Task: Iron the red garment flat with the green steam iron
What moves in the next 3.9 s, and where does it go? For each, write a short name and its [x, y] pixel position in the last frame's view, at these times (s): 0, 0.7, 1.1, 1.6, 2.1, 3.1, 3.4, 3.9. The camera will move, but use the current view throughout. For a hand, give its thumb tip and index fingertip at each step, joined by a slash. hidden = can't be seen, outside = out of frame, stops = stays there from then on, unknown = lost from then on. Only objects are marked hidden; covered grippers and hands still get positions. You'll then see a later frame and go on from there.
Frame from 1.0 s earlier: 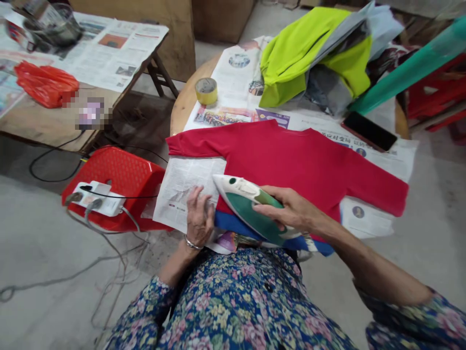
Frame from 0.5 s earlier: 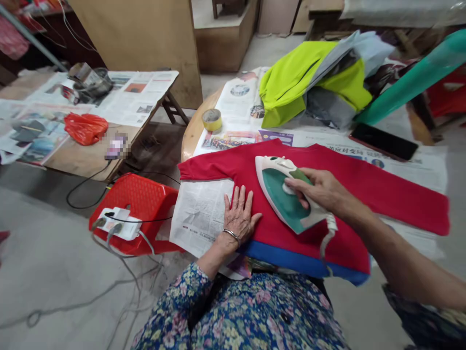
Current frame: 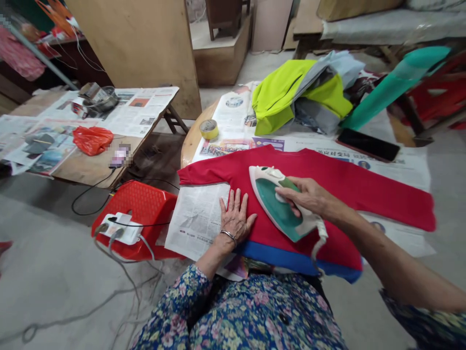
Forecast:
green and white steam iron: [284, 202] [279, 181] [269, 177] [294, 172] [328, 178] [368, 198] [346, 196] [364, 193]
left hand: [251, 214]/[247, 194] [251, 213]/[247, 194] [248, 210]/[244, 192] [246, 207]/[241, 191] [245, 206]/[239, 190] [243, 202]/[239, 188] [259, 153]/[253, 142] [257, 144]/[257, 140]
right hand: [267, 189]/[283, 195] [263, 166]/[276, 172] [255, 164]/[266, 169] [281, 152]/[294, 159] [308, 150]/[320, 158] [353, 168]/[377, 180] [339, 172]/[356, 183] [361, 171]/[376, 182]

